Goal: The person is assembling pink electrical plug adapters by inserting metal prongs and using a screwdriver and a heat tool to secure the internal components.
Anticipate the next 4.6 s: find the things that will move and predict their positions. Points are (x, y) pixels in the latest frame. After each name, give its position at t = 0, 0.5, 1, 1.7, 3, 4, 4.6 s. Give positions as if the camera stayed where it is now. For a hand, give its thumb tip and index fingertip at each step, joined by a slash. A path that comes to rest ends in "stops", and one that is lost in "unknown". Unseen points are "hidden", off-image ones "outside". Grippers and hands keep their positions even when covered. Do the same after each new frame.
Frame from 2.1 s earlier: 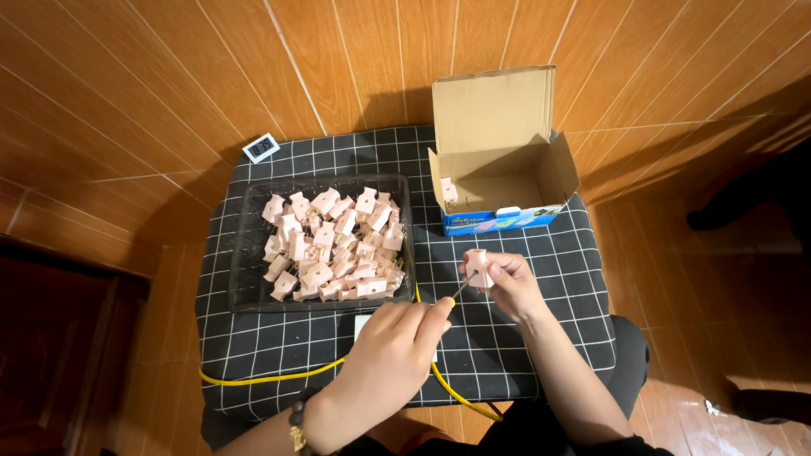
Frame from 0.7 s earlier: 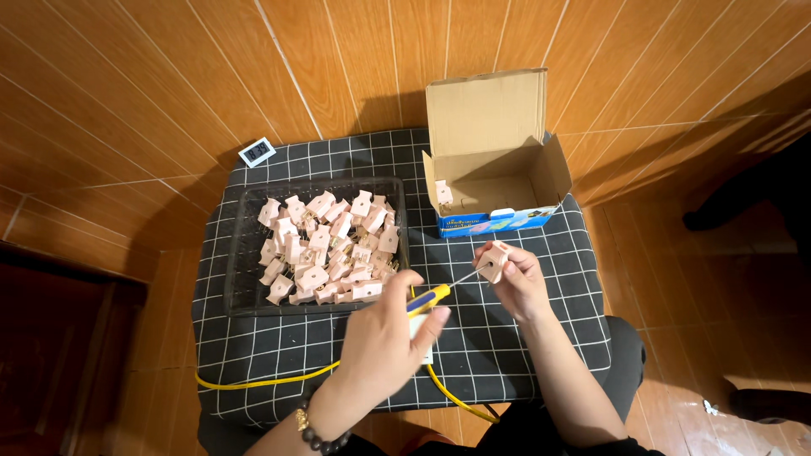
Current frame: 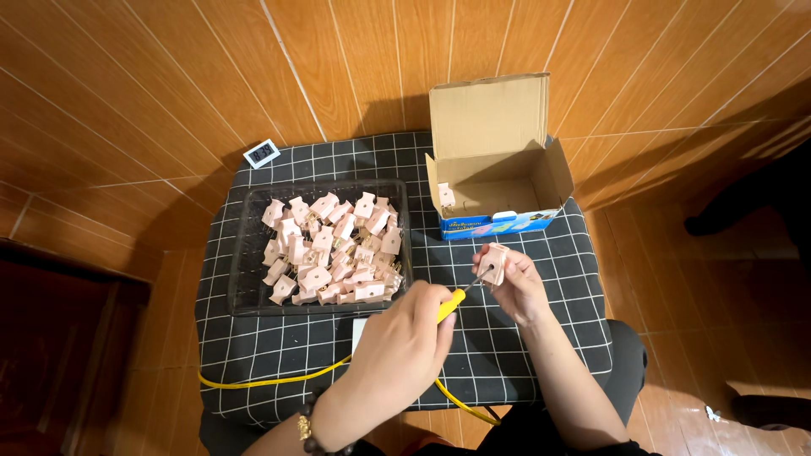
pink plug body with prongs: (495, 265) (492, 266) (486, 270) (480, 269) (484, 269) (477, 268) (477, 269)
pink plug cover: (490, 266) (488, 266) (482, 270) (476, 269) stops
left hand: (450, 317)/(442, 309) (453, 320)/(453, 305) (453, 305)/(442, 302) (462, 305)/(413, 323) (455, 300)/(414, 311) (459, 303)/(409, 324) (458, 313)/(433, 280)
right hand: (506, 265)/(483, 253) (503, 265)/(477, 252) (495, 268)/(473, 259) (489, 268)/(468, 258) (493, 267)/(470, 258) (488, 267)/(464, 257) (486, 267)/(462, 258)

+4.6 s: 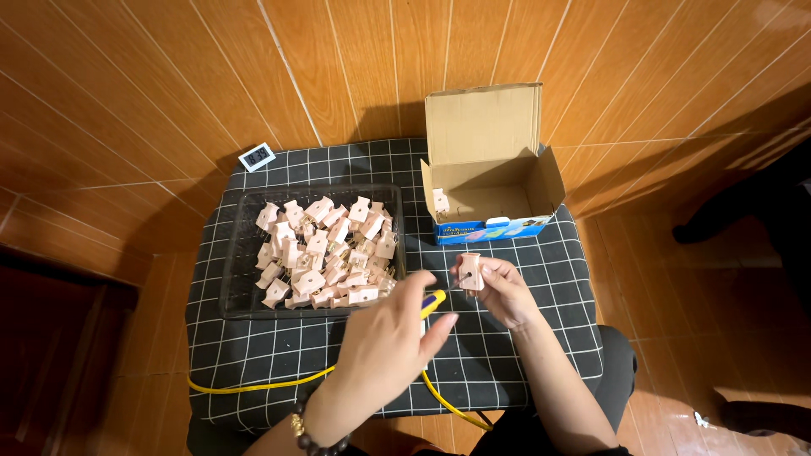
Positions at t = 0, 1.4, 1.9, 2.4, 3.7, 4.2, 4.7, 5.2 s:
yellow and blue screwdriver: (436, 299) (457, 306) (467, 311) (464, 331) (469, 324) stops
pink plug body with prongs: (473, 272) (497, 254) (497, 253) (494, 254) (471, 297) (471, 290) (476, 290) (470, 294)
pink plug cover: (470, 272) (495, 252) (496, 251) (494, 252) (469, 290) (436, 248) (443, 271) (449, 295)
left hand: (454, 315)/(429, 282) (467, 310)/(457, 310) (469, 318)/(460, 313) (461, 346)/(469, 333) (474, 305)/(472, 267) (440, 263)/(430, 234) (455, 296)/(443, 292) (441, 292)/(454, 277)
right hand: (482, 271)/(458, 262) (504, 240)/(489, 250) (504, 238)/(489, 251) (506, 246)/(481, 242) (484, 281)/(451, 278) (485, 279)/(452, 278) (491, 275)/(454, 278) (479, 273)/(452, 280)

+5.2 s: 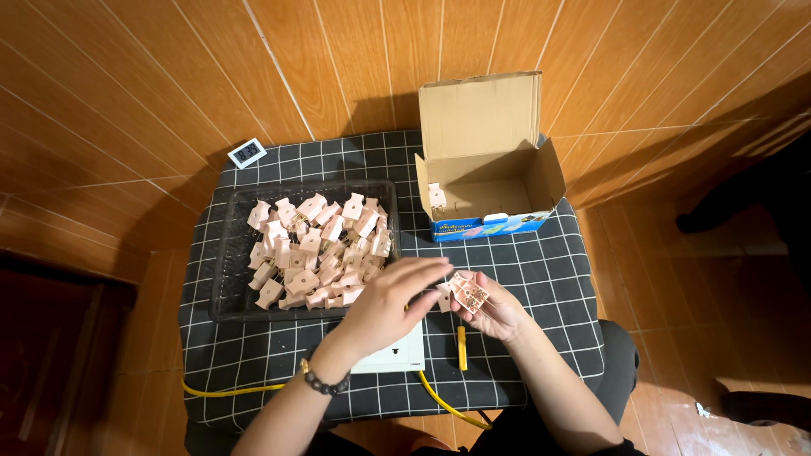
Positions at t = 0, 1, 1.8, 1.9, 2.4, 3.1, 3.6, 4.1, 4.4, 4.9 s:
yellow and blue screwdriver: (461, 337) (461, 337) (461, 337) (462, 341) (467, 360) (405, 297) (427, 298) (443, 299) (438, 298) (448, 304)
pink plug body with prongs: (468, 293) (464, 278) (486, 288) (485, 290) (483, 289) (478, 299) (475, 300) (473, 301) (473, 303) (479, 307)
left hand: (437, 294)/(450, 278) (462, 301)/(452, 294) (465, 365)/(473, 353) (467, 366)/(467, 363) (467, 374)/(454, 374) (394, 301)/(392, 288) (419, 302)/(413, 290) (424, 299)/(422, 296) (419, 300)/(437, 300) (442, 308)/(484, 287)
right hand: (477, 271)/(449, 278) (481, 284)/(452, 262) (505, 279)/(465, 284) (503, 281)/(466, 286) (500, 281)/(463, 282) (495, 291)/(461, 287) (493, 294)/(457, 289) (490, 297)/(454, 291) (490, 298)/(455, 303) (488, 296)/(472, 314)

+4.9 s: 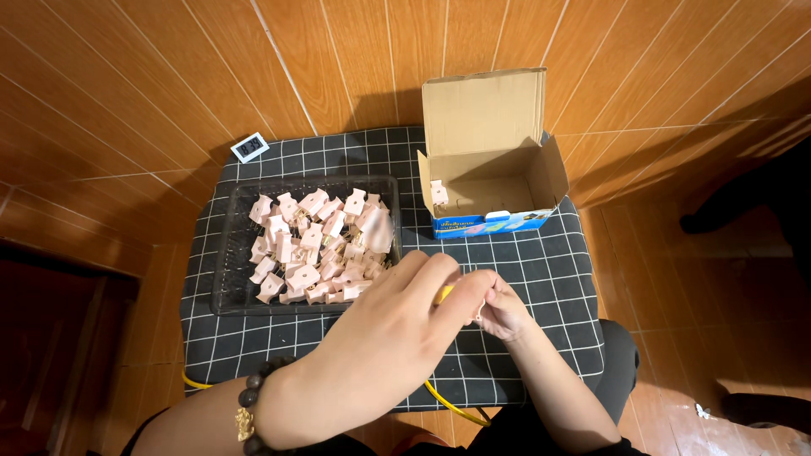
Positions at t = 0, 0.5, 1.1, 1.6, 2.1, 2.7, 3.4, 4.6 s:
yellow and blue screwdriver: (445, 293) (447, 287) (450, 280) (454, 278) (456, 285) (457, 290) (457, 294) hidden
left hand: (442, 303)/(484, 282) (419, 300)/(461, 272) (443, 296)/(453, 276) (444, 293)/(452, 274) (450, 297)/(456, 284) (436, 310)/(455, 310) (450, 293)/(445, 304) (472, 292)/(453, 290)
right hand: (488, 293)/(472, 311) (488, 288)/(453, 286) (484, 284)/(453, 287) (486, 285)/(455, 289) (486, 287)/(458, 292) (488, 285)/(462, 294) (482, 291)/(453, 291) (482, 290)/(460, 294)

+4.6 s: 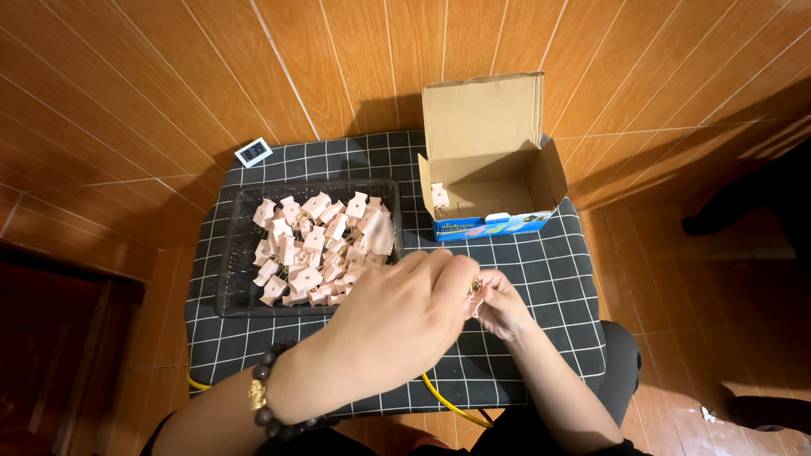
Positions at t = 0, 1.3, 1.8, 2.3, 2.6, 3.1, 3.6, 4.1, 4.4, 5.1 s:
yellow and blue screwdriver: hidden (458, 284) (471, 286) (452, 281) (462, 278) (462, 280) (456, 263) (458, 268) (458, 288) (466, 347)
left hand: (471, 290)/(453, 289) (465, 292)/(444, 285) (475, 287)/(465, 266) (479, 277)/(424, 300) (485, 276)/(470, 269) (458, 288)/(463, 274) (487, 279)/(436, 270) (488, 280)/(436, 274) (469, 294)/(456, 286) (466, 362)/(453, 371)
right hand: (483, 292)/(461, 296) (487, 288)/(462, 294) (486, 289)/(463, 289) (489, 290)/(468, 300) (490, 290)/(469, 301) (487, 283)/(469, 289) (493, 287)/(462, 288) (490, 283)/(468, 287) (490, 281)/(463, 283) (492, 284)/(458, 280)

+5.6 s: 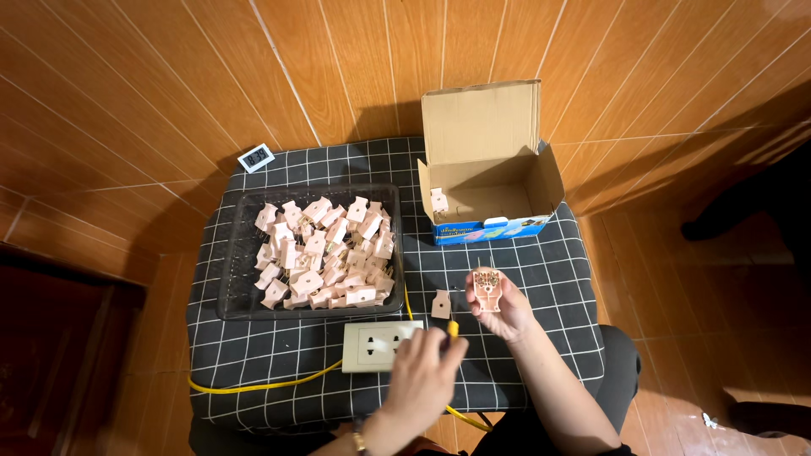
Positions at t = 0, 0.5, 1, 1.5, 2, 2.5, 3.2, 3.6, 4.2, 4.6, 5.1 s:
pink plug body with prongs: (487, 289) (493, 289) (494, 288) (495, 288) (487, 295) (473, 306) (462, 308) (469, 261) (464, 274) (462, 293) (464, 298)
yellow cable: (451, 410) (451, 410) (433, 399) (436, 393) (456, 371) (458, 361) (415, 397) hidden hidden (382, 388) (391, 366)
left hand: (447, 355)/(462, 342) (427, 332)/(428, 305) (419, 327)/(416, 313) (435, 327)/(434, 310) (461, 362)/(448, 334) (475, 366)/(458, 358) (433, 281)/(438, 268) (399, 291)/(400, 291) (439, 307)/(433, 308) (450, 313)/(449, 311) (451, 313)/(448, 313)
right hand: (503, 281)/(470, 277) (510, 282)/(476, 278) (512, 280)/(476, 278) (512, 280)/(477, 278) (502, 293)/(468, 280) (490, 299)/(451, 291) (475, 300)/(444, 296) (488, 254)/(449, 246) (485, 272)/(446, 262) (485, 294)/(446, 288) (488, 302)/(445, 288)

